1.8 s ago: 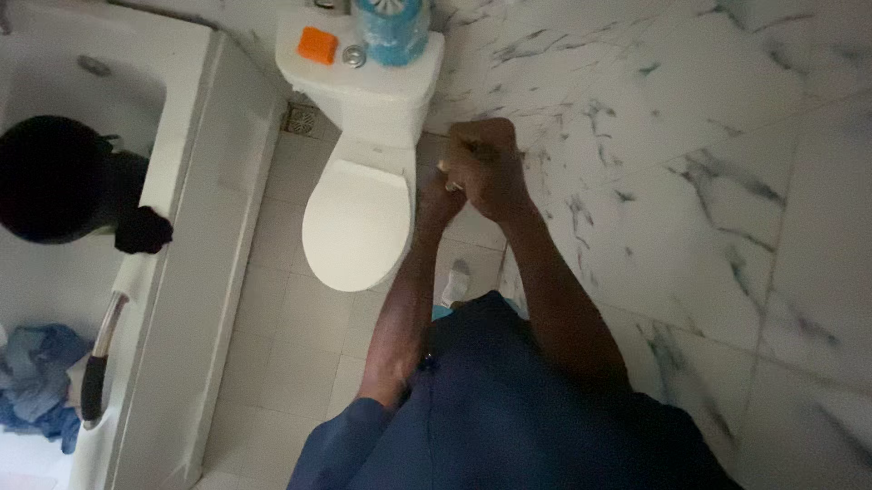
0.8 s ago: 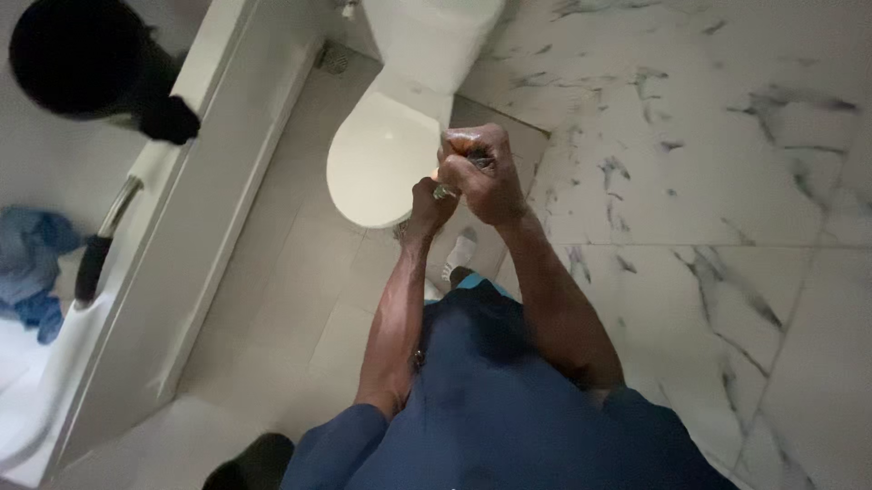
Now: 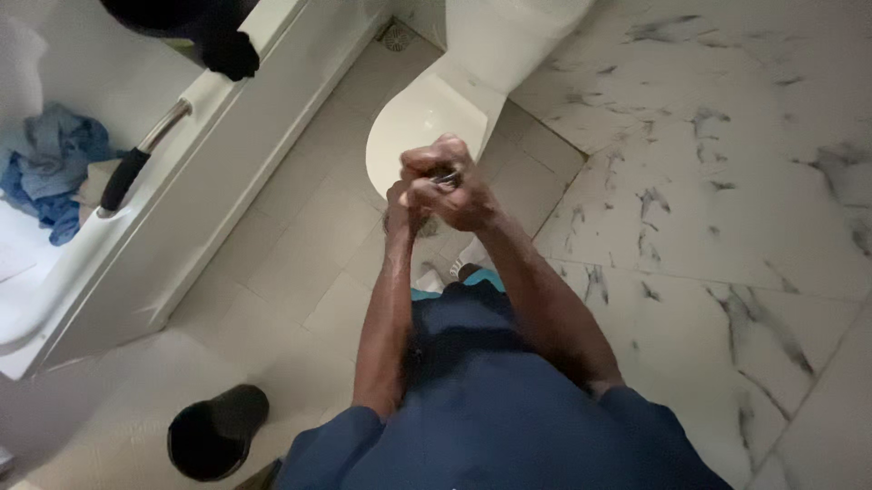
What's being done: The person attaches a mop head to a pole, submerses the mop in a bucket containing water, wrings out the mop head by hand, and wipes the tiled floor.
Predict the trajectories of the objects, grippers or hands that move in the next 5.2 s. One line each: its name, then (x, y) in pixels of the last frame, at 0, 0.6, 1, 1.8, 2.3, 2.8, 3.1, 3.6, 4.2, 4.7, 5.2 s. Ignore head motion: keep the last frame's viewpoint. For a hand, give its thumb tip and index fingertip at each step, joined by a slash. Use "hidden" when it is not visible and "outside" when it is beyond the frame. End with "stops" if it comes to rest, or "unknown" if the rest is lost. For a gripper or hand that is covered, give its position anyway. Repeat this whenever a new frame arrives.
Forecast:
string mop with metal pole: (420, 197) (425, 214) (444, 211) (500, 195) (513, 197) (463, 208) (440, 225) (393, 223) (358, 222) (355, 237) (347, 231)
left hand: (437, 183)/(430, 192) (455, 196)/(448, 194) (491, 193)/(481, 182) (511, 195)/(507, 192) (520, 201)/(514, 204) (483, 199)/(474, 198) (471, 210)/(463, 208) (416, 204)/(412, 205) (398, 199)/(386, 197) (397, 211)/(379, 189) (392, 206)/(382, 197)
right hand: (411, 185)/(442, 185) (420, 198)/(440, 210) (449, 202)/(470, 210) (528, 176)/(544, 190) (546, 179)/(564, 193) (481, 199)/(503, 206) (454, 224)/(479, 223) (370, 237)/(390, 238) (343, 231)/(368, 228) (308, 231)/(342, 238) (281, 233)/(332, 241)

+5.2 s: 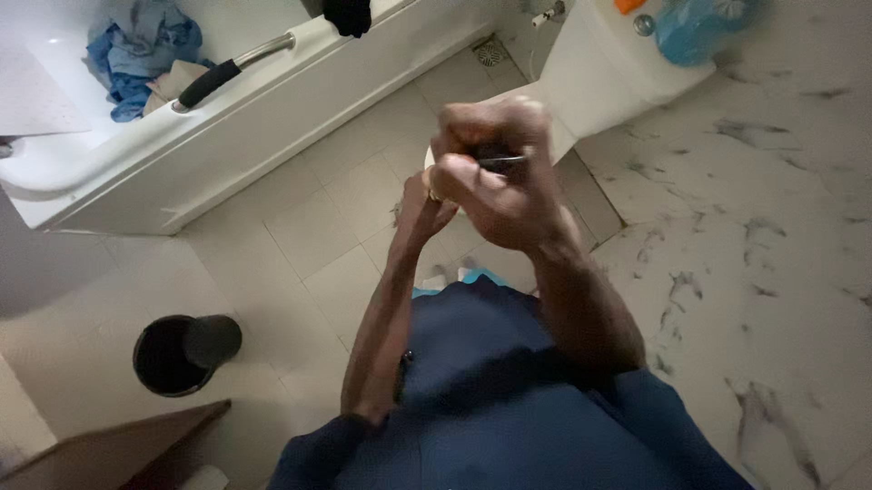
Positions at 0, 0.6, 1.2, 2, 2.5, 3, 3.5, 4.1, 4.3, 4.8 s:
string mop with metal pole: (435, 193) (441, 197) (428, 189) (437, 188) (427, 172) (441, 182) (432, 177) (415, 180) (411, 179) (371, 161)
left hand: (462, 193)/(454, 182) (472, 192)/(455, 183) (459, 188)/(449, 185) (471, 186)/(458, 170) (458, 157)/(447, 151) (481, 173)/(457, 156) (459, 162)/(447, 157) (446, 168)/(441, 162) (436, 178)/(427, 179) (424, 149)/(422, 147)
right hand: (445, 154)/(476, 181) (447, 181)/(472, 189) (417, 178)/(436, 183) (436, 163)/(456, 168) (436, 146)/(451, 154) (434, 167)/(451, 173) (439, 147)/(459, 152) (400, 128)/(423, 132) (386, 117)/(408, 130) (365, 137)/(385, 144)

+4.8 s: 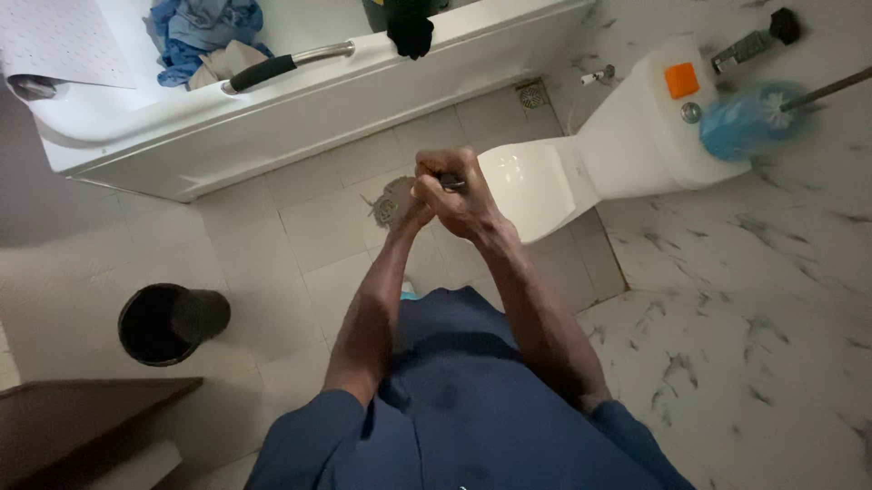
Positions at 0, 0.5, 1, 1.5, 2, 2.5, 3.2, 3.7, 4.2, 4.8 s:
string mop with metal pole: (413, 195) (412, 220) (377, 204) (380, 216) (365, 208) (350, 189) (371, 173) (378, 151) (391, 149) (406, 138)
left hand: (462, 188)/(459, 185) (436, 220)/(431, 217) (424, 189)/(423, 184) (417, 209)/(417, 207) (413, 203)/(409, 194) (399, 182)/(391, 174) (422, 184)/(417, 166) (422, 168)/(412, 151) (427, 152)/(426, 139) (438, 147)/(435, 138)
right hand: (422, 183)/(439, 192) (403, 175)/(423, 191) (366, 193)/(384, 202) (355, 189)/(367, 199) (333, 182)/(354, 194) (318, 174)/(338, 189) (344, 148)/(365, 164) (342, 115)/(370, 126) (362, 92)/(379, 110) (381, 62)/(399, 82)

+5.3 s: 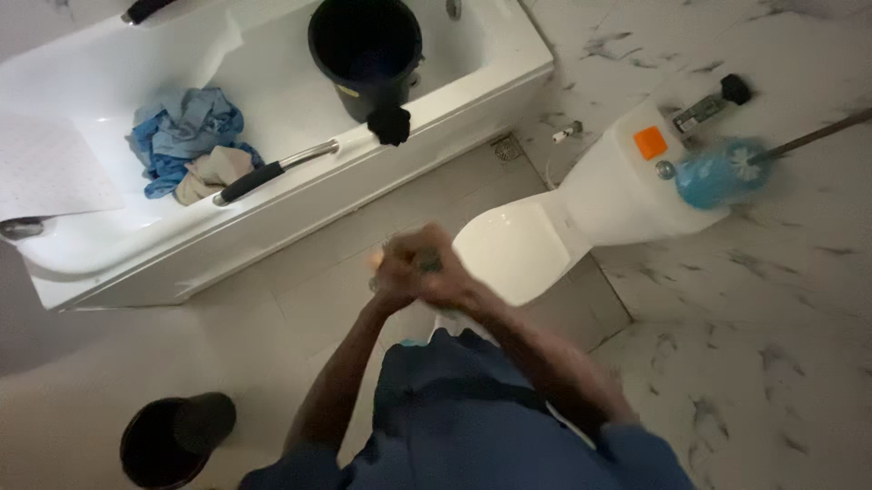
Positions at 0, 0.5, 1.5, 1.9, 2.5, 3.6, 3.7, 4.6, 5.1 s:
string mop with metal pole: (406, 268) (413, 251) (380, 245) (375, 226) (364, 226) (349, 215) (344, 219) (332, 202) (321, 219)
left hand: (435, 270)/(427, 245) (434, 241)/(427, 229) (423, 255)/(424, 245) (410, 232)/(408, 222) (411, 248)/(408, 239) (394, 234)/(395, 223) (391, 235)/(391, 225) (380, 223)/(381, 215) (372, 236)/(370, 230)
right hand: (383, 271)/(407, 275) (399, 239)/(420, 247) (348, 232)/(364, 242) (347, 209)/(369, 226) (334, 203)/(346, 218) (314, 187)/(331, 206) (309, 188)/(320, 205) (294, 183)/(314, 201) (278, 196)/(297, 211)

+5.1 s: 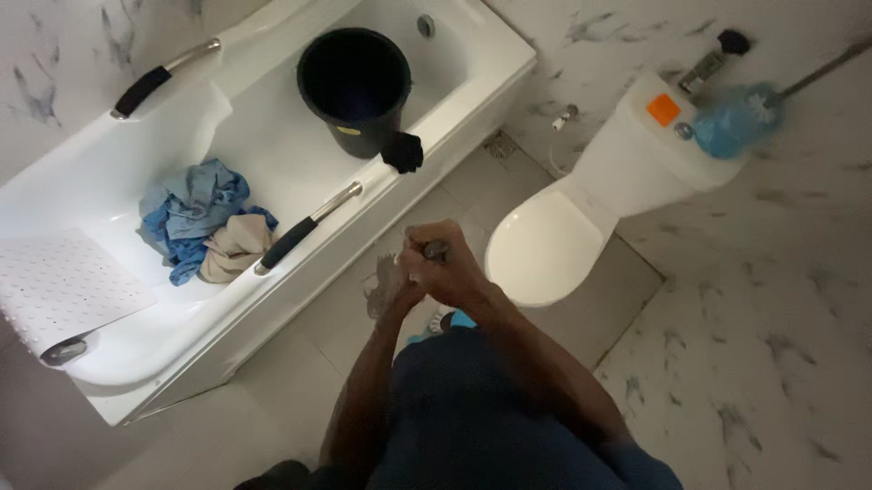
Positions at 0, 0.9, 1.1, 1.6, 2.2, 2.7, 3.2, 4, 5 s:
string mop with metal pole: (407, 264) (407, 225) (413, 219) (421, 196) (443, 178) (449, 152) (465, 159) (468, 133) (457, 136)
left hand: (438, 266)/(433, 261) (442, 228)/(439, 224) (448, 230)/(442, 224) (455, 200)/(453, 199) (469, 199)/(463, 192) (477, 166)/(471, 167) (482, 189)/(474, 190) (492, 171)/(484, 170) (471, 178)/(464, 175)
right hand: (404, 255)/(429, 265) (400, 209)/(420, 215) (411, 192)/(434, 202) (422, 168)/(434, 177) (448, 131)/(466, 142) (456, 113)/(477, 124) (480, 102)/(490, 113) (483, 87)/(500, 97) (461, 91)/(476, 103)

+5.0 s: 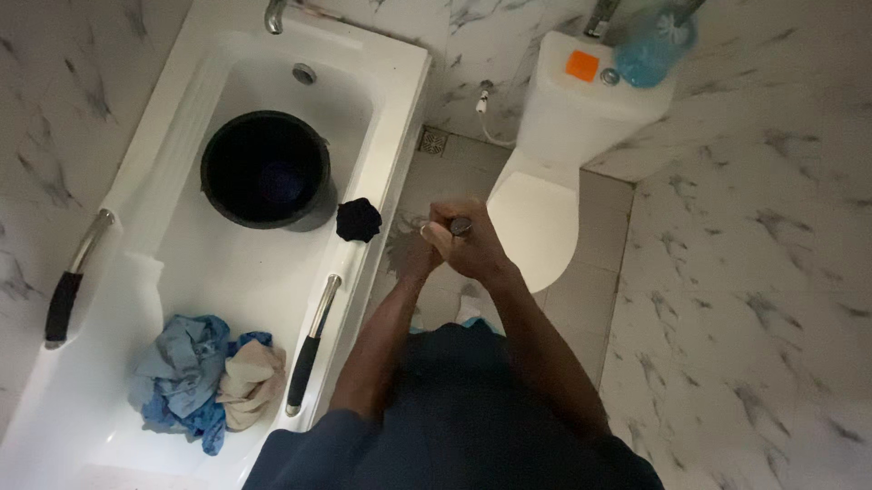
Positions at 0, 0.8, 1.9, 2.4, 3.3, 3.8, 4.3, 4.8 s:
string mop with metal pole: (426, 229) (414, 235) (421, 234) (452, 266) (470, 237) (493, 244) (494, 229) (512, 241)
left hand: (449, 238)/(439, 236) (442, 233)/(433, 229) (450, 246)/(441, 241) (471, 271)/(455, 275) (497, 237)/(482, 245) (505, 258)/(496, 255) (508, 228)/(498, 228) (514, 257)/(501, 253)
right hand: (429, 226)/(451, 234) (404, 239)/(428, 248) (416, 237)/(434, 253) (455, 237)/(473, 253) (486, 231)/(505, 244) (517, 213)/(531, 231) (518, 222)/(536, 236) (543, 212)/(564, 228)

